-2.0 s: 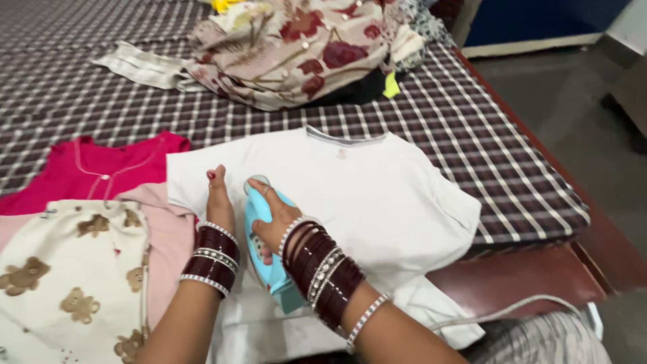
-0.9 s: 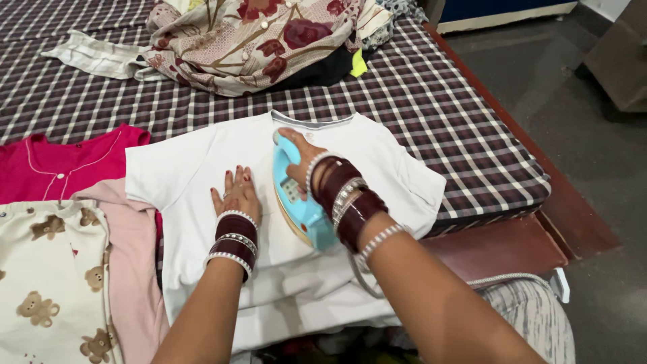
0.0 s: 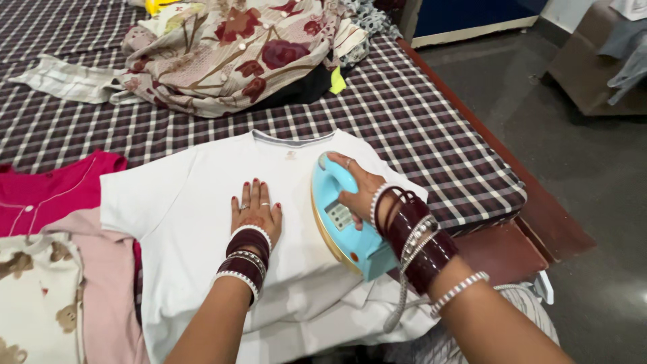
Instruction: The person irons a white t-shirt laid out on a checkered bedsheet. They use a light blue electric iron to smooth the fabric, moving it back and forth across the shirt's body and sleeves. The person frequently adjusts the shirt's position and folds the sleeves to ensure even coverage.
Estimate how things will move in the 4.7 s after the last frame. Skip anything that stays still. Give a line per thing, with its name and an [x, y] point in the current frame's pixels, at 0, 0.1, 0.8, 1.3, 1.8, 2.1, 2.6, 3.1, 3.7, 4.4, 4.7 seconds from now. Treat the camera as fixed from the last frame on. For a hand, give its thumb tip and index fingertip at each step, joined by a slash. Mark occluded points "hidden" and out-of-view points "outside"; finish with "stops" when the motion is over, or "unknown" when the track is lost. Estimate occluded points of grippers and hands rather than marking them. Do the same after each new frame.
light blue electric iron: [347, 217] [349, 215] [325, 183] [325, 183] [325, 183] [325, 183] [325, 183] [335, 195] [361, 162] [330, 189] [337, 188]
white t-shirt: [271, 238] [271, 238] [272, 235] [282, 235] [287, 225] [281, 235] stops
right hand: [341, 198]/[331, 154] [346, 197]/[336, 154] [355, 141]/[361, 130] [428, 175]/[439, 173] [440, 170]/[452, 158] [394, 170]/[399, 149] [353, 122]/[363, 129] [322, 156]/[314, 144] [360, 132]/[361, 103] [324, 158]/[328, 125] [325, 166]/[319, 134]

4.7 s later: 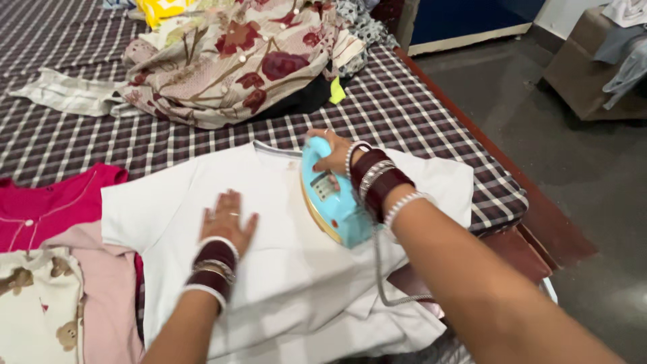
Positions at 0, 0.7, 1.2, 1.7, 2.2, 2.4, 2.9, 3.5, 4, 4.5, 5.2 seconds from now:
light blue electric iron: [332, 194] [273, 197] [239, 270] [218, 264] [219, 251] [245, 256] [285, 236] [343, 219] [353, 178] [395, 178] [416, 181]
left hand: [254, 215]/[235, 190] [214, 214]/[203, 200] [129, 213]/[170, 203] [180, 202]/[177, 195] [171, 197]/[190, 190] [177, 200]/[191, 192] [227, 212]/[217, 199] [283, 216]/[274, 192] [301, 209]/[287, 184] [330, 188]/[316, 164] [320, 176]/[308, 153]
right hand: [318, 172]/[311, 139] [251, 181]/[242, 146] [210, 259]/[189, 215] [198, 245]/[201, 195] [202, 226]/[201, 183] [231, 232]/[231, 183] [276, 212]/[276, 167] [334, 196]/[334, 155] [346, 155]/[349, 121] [395, 159]/[396, 124] [413, 165]/[417, 129]

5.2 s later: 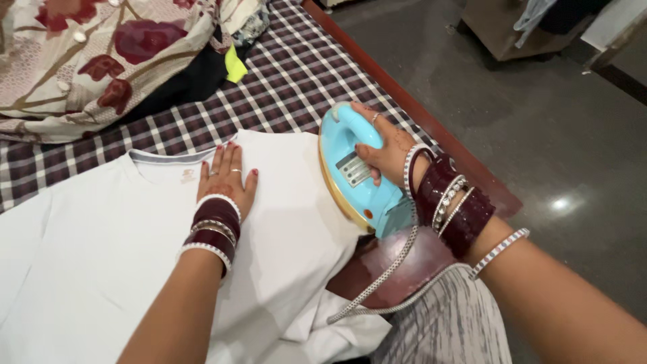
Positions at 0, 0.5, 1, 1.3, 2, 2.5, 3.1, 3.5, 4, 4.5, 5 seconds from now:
light blue electric iron: [361, 170] [325, 78] [301, 70] [303, 81] stops
white t-shirt: [177, 268] [177, 268] [177, 268] [177, 268] [202, 260] [197, 283] [105, 237] [132, 213] [151, 211] [156, 203] [170, 214]
left hand: [254, 171]/[236, 145] [254, 167]/[243, 143] [256, 167]/[246, 141] [244, 167]/[239, 146] [99, 192]/[87, 162] outside outside outside outside [80, 209]/[45, 190] [66, 261]/[4, 251]
right hand: [355, 150]/[356, 105] [325, 84]/[299, 50] [308, 113]/[268, 104] [288, 138]/[274, 121] [274, 148]/[283, 129] [285, 157]/[287, 139] outside outside [144, 40]/outside [170, 167]/[171, 137] [268, 184]/[282, 156]

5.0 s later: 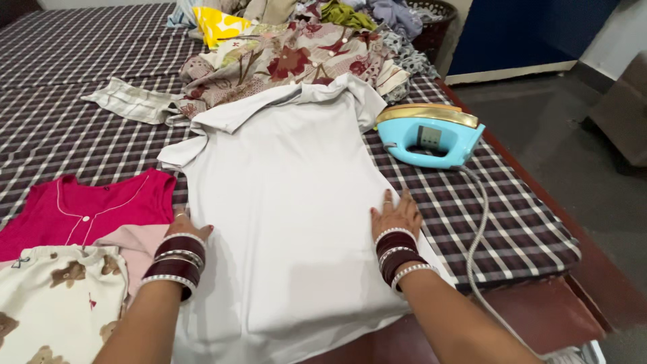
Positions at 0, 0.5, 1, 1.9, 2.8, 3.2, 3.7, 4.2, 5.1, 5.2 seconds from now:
light blue electric iron: [429, 135] [429, 135] [429, 135] [429, 135] [418, 147] [357, 221] [293, 167] [303, 241] [255, 180] [253, 179]
left hand: [210, 227]/[178, 209] [186, 236]/[179, 209] [263, 221]/[249, 197] [307, 216]/[280, 191] [311, 206]/[288, 182] [250, 206]/[243, 190] [236, 215]/[221, 198] [230, 219]/[212, 203] [193, 208]/[190, 187] [193, 208]/[190, 187]
right hand: [372, 206]/[387, 187] [416, 209]/[403, 191] [302, 231]/[301, 199] [366, 203]/[374, 180] [402, 139]/[414, 130] [331, 200]/[343, 186] [280, 144]/[278, 119] [282, 216]/[279, 188] [241, 151]/[249, 132] [243, 154]/[249, 134]

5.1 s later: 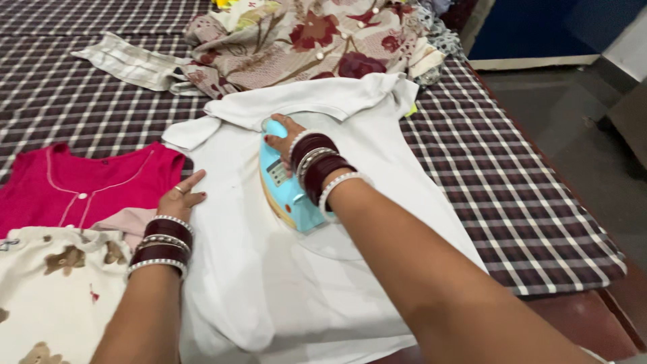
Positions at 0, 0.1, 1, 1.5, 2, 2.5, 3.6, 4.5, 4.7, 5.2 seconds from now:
light blue electric iron: [287, 178] [287, 177] [268, 201] [248, 254] [286, 248] [318, 239] [401, 231] [410, 197] [400, 183] [421, 220]
white t-shirt: [313, 217] [313, 217] [314, 222] [336, 223] stops
left hand: [203, 197]/[200, 174] [204, 197]/[201, 174] [198, 233]/[192, 202] [205, 186]/[202, 183] [222, 197]/[234, 192] [250, 207]/[247, 199] [316, 216]/[305, 188] [324, 203]/[308, 178] [326, 205]/[308, 181] [331, 210]/[311, 184]
right hand: [264, 139]/[272, 117] [266, 142]/[272, 120] [240, 170]/[243, 142] [221, 222]/[233, 178] [270, 209]/[281, 169] [305, 202]/[308, 163] [401, 198]/[397, 161] [412, 169]/[415, 133] [401, 156]/[407, 124] [421, 198]/[422, 153]

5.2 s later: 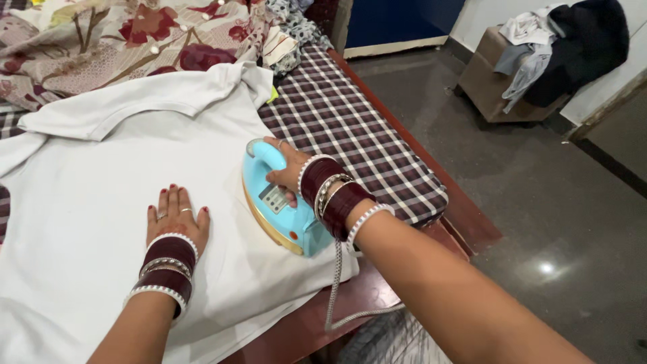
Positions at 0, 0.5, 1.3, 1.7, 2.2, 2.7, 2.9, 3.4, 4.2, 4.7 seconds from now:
light blue electric iron: [280, 200] [266, 173] [236, 164] [212, 156] [210, 197] [160, 163] [156, 163] [174, 222] [162, 205] [155, 270]
left hand: [203, 209]/[179, 187] [207, 213]/[181, 192] [167, 210]/[136, 190] [163, 208]/[133, 189] [101, 223]/[67, 206] [109, 222]/[74, 206] [107, 221]/[75, 205] [97, 225]/[75, 213] [109, 242]/[86, 223] [52, 226]/[75, 222]
right hand: [269, 179]/[268, 139] [257, 147]/[262, 112] [235, 148]/[210, 116] [201, 138]/[186, 109] [209, 183]/[168, 151] [147, 144]/[125, 111] [142, 146]/[125, 111] [160, 201]/[145, 160] [117, 161]/[137, 133] [107, 238]/[106, 206]

